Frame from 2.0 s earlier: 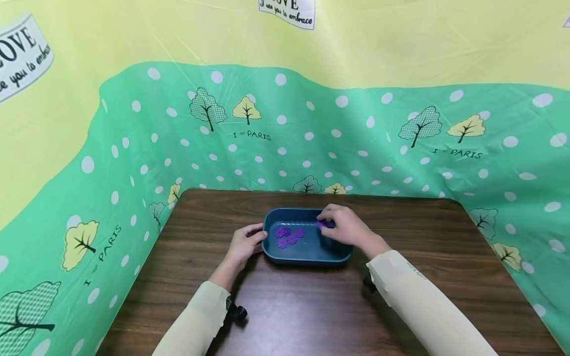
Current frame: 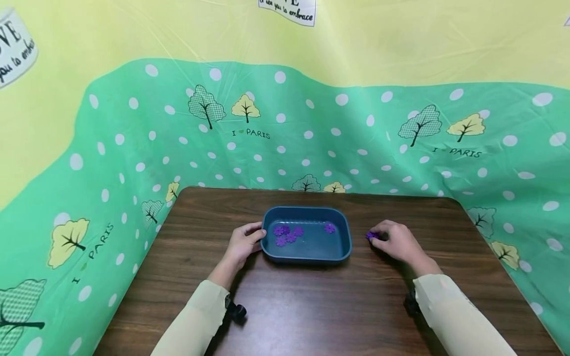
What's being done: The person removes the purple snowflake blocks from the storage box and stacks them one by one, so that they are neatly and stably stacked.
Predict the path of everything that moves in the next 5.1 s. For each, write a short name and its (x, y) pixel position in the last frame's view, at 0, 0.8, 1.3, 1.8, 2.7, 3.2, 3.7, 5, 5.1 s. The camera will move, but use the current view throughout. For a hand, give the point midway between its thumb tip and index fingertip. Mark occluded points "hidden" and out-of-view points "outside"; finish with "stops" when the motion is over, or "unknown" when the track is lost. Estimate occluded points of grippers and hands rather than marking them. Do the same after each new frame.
right hand: (382, 237) (381, 236) (381, 236) (382, 237) (368, 218) (342, 215) (321, 221) (307, 235) (307, 235)

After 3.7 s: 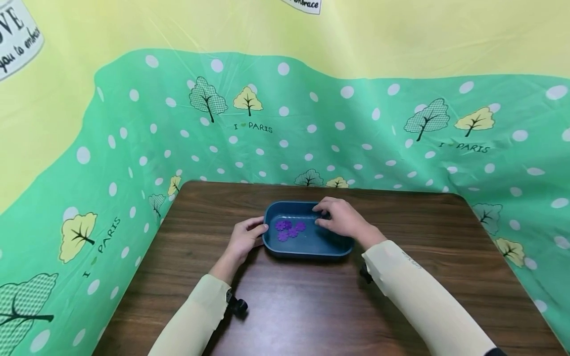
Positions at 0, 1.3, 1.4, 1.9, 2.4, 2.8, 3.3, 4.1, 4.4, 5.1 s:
purple snowflake block: (300, 226) (300, 226) (300, 226) (300, 226) (301, 227) (302, 227) (303, 227) (315, 220) (322, 217) (340, 216)
right hand: (323, 217) (309, 230) (309, 231) (309, 231) (308, 231) (308, 230) (310, 228) (322, 221) (329, 219) (348, 218)

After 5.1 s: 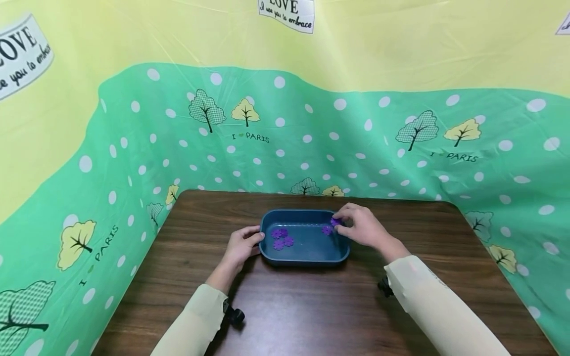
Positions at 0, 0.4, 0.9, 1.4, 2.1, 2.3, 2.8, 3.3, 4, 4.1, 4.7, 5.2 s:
purple snowflake block: (336, 222) (349, 224) (367, 229) (371, 237) stops
right hand: (343, 225) (357, 225) (376, 230) (382, 238) (380, 240) (380, 240) (380, 240) (381, 240) (376, 231) (373, 229) (351, 222) (334, 226)

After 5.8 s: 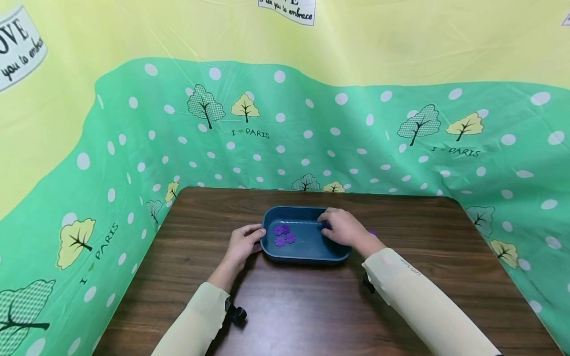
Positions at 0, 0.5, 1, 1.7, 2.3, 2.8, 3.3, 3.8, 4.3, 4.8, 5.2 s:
purple snowflake block: hidden hidden hidden hidden (319, 231) (319, 226) (326, 224) (332, 221) (348, 222) (361, 225) (368, 227)
right hand: (329, 227) (329, 227) (326, 231) (325, 234) (325, 235) (324, 228) (333, 225) (340, 223) (355, 224) (369, 226) (377, 229)

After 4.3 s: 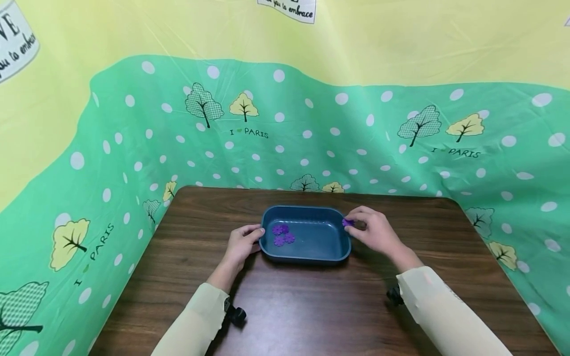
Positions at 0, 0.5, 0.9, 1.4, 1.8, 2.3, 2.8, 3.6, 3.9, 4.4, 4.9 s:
purple snowflake block: (347, 222) (360, 226) (367, 228) (369, 234) stops
right hand: (355, 225) (368, 227) (377, 230) (381, 235) (380, 237) (380, 237) (379, 237) (373, 226) (360, 220) (331, 221) (308, 230)

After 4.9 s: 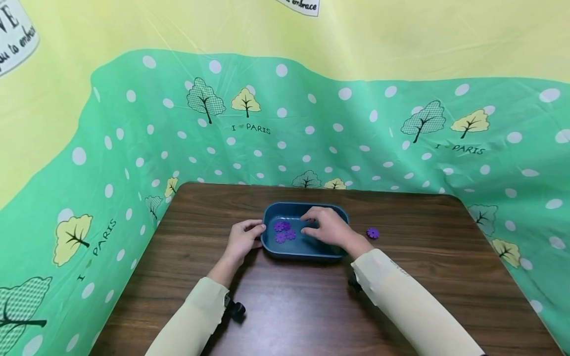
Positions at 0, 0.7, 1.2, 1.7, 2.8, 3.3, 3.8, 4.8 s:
purple snowflake block: (290, 234) (290, 234) (290, 234) (291, 236) (293, 235) (302, 227) (316, 220) (352, 217)
right hand: (310, 227) (299, 236) (297, 239) (297, 239) (299, 236) (309, 229) (324, 222) (361, 219)

